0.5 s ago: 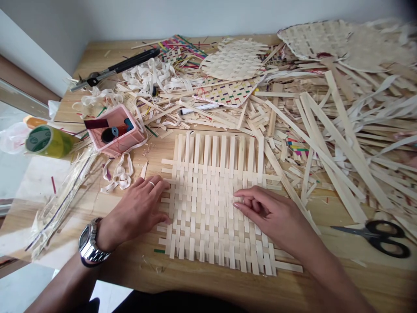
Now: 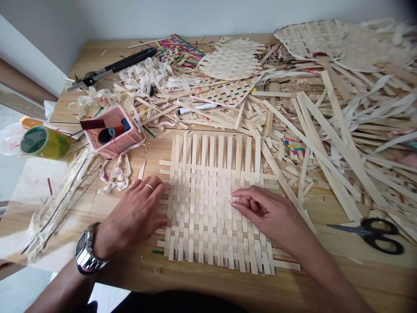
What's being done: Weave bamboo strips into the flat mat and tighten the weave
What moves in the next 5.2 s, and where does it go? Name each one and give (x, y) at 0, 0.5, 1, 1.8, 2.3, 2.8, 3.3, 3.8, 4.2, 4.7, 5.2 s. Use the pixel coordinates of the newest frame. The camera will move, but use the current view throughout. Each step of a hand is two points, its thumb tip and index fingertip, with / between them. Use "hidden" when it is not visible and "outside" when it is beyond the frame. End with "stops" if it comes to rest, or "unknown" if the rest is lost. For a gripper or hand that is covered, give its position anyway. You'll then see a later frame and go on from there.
left hand: (168, 219)/(170, 191) (177, 219)/(179, 194) (177, 213)/(178, 193) (179, 216)/(177, 192) (180, 217)/(179, 183) (180, 218)/(184, 183) (181, 219)/(182, 182) (181, 220)/(183, 185) (181, 218)/(183, 188) (181, 218)/(181, 185) (184, 222)/(179, 176)
right hand: (236, 200)/(233, 198) (203, 212)/(204, 193) (203, 208)/(203, 199) (204, 209)/(203, 196) (203, 209)/(202, 187) (202, 211)/(202, 187) (202, 213)/(204, 186) (202, 214)/(203, 188) (202, 215)/(204, 188) (203, 215)/(203, 188) (199, 204)/(201, 176)

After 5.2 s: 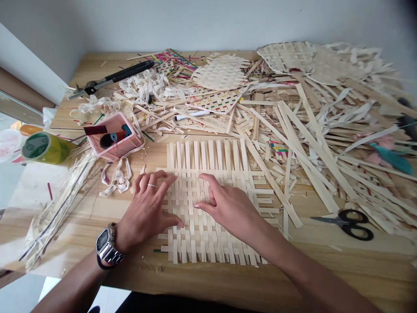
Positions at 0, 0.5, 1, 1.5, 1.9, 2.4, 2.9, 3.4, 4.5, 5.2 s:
square woven bamboo mat: (212, 200) (212, 200) (212, 199) (212, 199) (212, 199) (211, 200) (202, 203) stops
left hand: (183, 221)/(177, 178) (184, 222)/(177, 181) (184, 219)/(176, 179) (183, 201)/(174, 171) (183, 201)/(175, 174) (182, 198)/(175, 173) (164, 192)/(164, 171) (163, 194)/(166, 171) (172, 211)/(174, 168) (172, 212)/(174, 167)
right hand: (197, 204)/(197, 177) (197, 200)/(197, 180) (197, 201)/(196, 181) (195, 200)/(197, 169) (196, 200)/(197, 172) (194, 200)/(197, 172) (185, 202)/(189, 173) (185, 202)/(186, 176) (176, 195)/(168, 168) (176, 196)/(169, 170)

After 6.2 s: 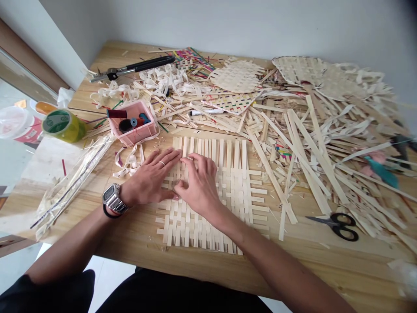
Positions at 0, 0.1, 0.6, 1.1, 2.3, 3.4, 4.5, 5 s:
left hand: (179, 197)/(183, 157) (180, 196)/(184, 157) (175, 195)/(183, 156) (175, 196)/(183, 155) (173, 190)/(183, 156) (172, 189)/(180, 155) (169, 186)/(178, 157) (165, 171)/(179, 155)
right hand: (182, 181)/(181, 160) (183, 181)/(180, 161) (180, 179)/(179, 162) (180, 172)/(179, 157) (175, 170)/(178, 155) (175, 173)/(177, 155) (171, 173)/(178, 153) (170, 172)/(177, 152)

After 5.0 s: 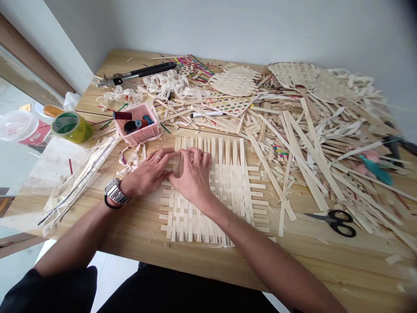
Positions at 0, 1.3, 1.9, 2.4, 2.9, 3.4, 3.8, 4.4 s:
left hand: (168, 170)/(182, 154) (169, 206)/(184, 162) (170, 201)/(185, 159) (168, 200)/(184, 158) (178, 199)/(188, 170) (195, 215)/(202, 189) (193, 212)/(198, 187) (193, 211)/(197, 187)
right hand: (172, 171)/(179, 152) (226, 209)/(226, 184) (226, 208)/(226, 184) (225, 207)/(227, 183) (264, 204)/(255, 185) (269, 220)/(262, 204) (265, 223)/(259, 209) (267, 224)/(260, 210)

